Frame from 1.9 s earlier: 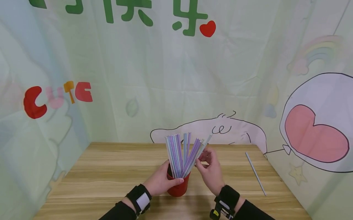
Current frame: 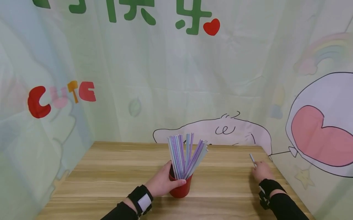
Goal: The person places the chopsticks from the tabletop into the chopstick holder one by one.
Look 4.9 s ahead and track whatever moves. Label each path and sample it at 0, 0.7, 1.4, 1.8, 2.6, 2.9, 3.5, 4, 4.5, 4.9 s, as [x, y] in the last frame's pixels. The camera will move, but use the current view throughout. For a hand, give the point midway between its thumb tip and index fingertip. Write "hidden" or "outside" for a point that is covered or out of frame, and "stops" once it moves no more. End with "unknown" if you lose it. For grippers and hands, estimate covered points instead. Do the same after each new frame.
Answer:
pale blue chopstick: [259, 174] [258, 174] [254, 175] [248, 165] [233, 154] [227, 151] [215, 150] [209, 153] [199, 163] [197, 167]
right hand: [246, 165] [245, 172] [244, 171] [239, 161] [227, 148] [220, 146] [208, 147] [200, 152] [193, 160] [190, 164]

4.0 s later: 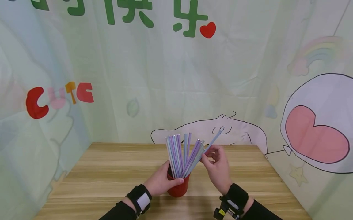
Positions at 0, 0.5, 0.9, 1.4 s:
pale blue chopstick: [206, 152] [196, 161] [194, 165] hidden
right hand: [197, 151] [190, 159] [188, 163] unknown

